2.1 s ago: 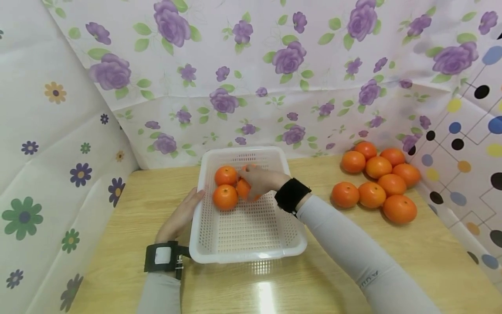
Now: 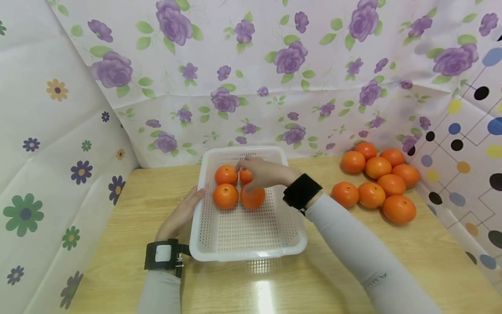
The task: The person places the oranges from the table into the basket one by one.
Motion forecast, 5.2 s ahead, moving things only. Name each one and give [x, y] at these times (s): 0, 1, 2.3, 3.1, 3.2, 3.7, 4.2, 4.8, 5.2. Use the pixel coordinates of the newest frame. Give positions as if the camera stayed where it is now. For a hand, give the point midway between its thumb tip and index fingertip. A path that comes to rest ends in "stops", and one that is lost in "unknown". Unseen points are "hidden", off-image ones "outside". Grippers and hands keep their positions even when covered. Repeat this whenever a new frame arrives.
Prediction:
orange: [344, 194] [344, 194] [336, 196] [328, 188] [326, 186] [304, 173] [253, 186] [226, 214] [222, 221]
right hand: [239, 182] [299, 153] [347, 164] [317, 181] [313, 183] [290, 172] [240, 191] [218, 216] [214, 224]

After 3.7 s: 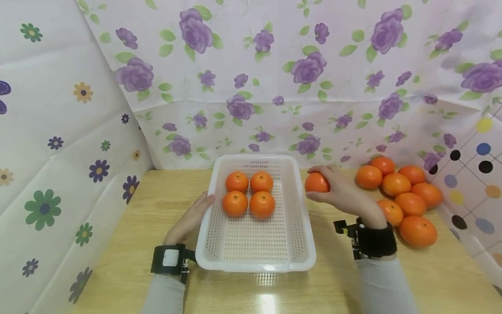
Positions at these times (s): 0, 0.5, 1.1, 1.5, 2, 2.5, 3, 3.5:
orange: [317, 185] [264, 195] [235, 221] [231, 228] stops
right hand: [302, 183] [251, 199] [227, 222] [222, 230] [223, 232] [221, 232] [223, 202] [287, 149]

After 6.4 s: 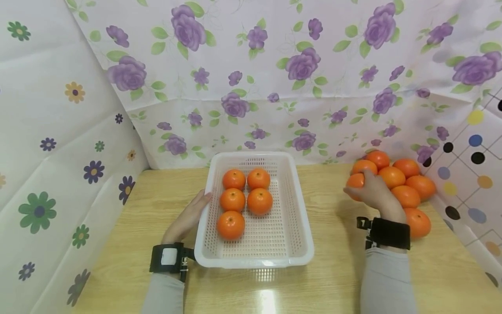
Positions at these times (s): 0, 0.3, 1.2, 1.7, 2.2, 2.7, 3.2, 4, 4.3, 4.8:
orange: [358, 186] [336, 187] [265, 192] [256, 212] [255, 221] [257, 224] stops

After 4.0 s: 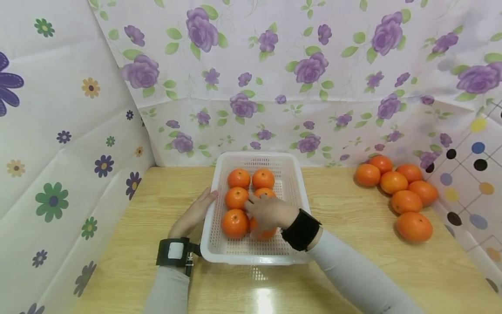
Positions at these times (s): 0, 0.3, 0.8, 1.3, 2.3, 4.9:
orange: [413, 227] [413, 227] [413, 227] [413, 227] [413, 227] [389, 188]
right hand: [246, 220] [244, 211] [260, 182] [312, 163] [413, 180] [375, 173]

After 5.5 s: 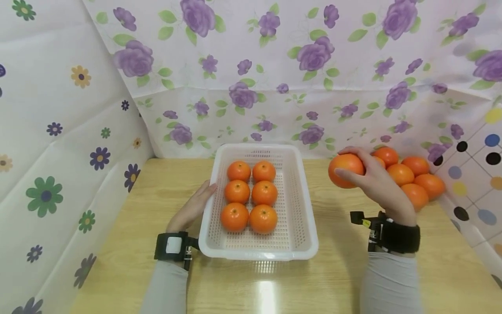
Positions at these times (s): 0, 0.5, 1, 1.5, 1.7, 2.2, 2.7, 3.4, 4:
orange: [264, 194] [264, 194] [264, 194] [264, 194] [264, 194] [264, 194] [264, 194] [260, 204] [260, 205]
orange: [263, 219] [263, 219] [263, 219] [263, 219] [263, 219] [263, 219] [263, 219] [263, 231] [263, 233]
orange: [346, 170] [303, 161] [287, 161] [284, 166] [282, 168] [281, 172] [281, 177] [278, 187] [278, 188]
right hand: [332, 160] [290, 154] [274, 157] [271, 164] [269, 166] [267, 171] stops

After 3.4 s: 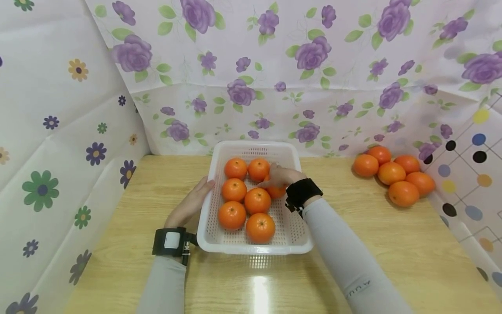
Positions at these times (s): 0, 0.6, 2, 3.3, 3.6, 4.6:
orange: [403, 194] [403, 194] [403, 194] hidden [402, 194] [381, 176]
right hand: [264, 173] [263, 171] [364, 154] unknown

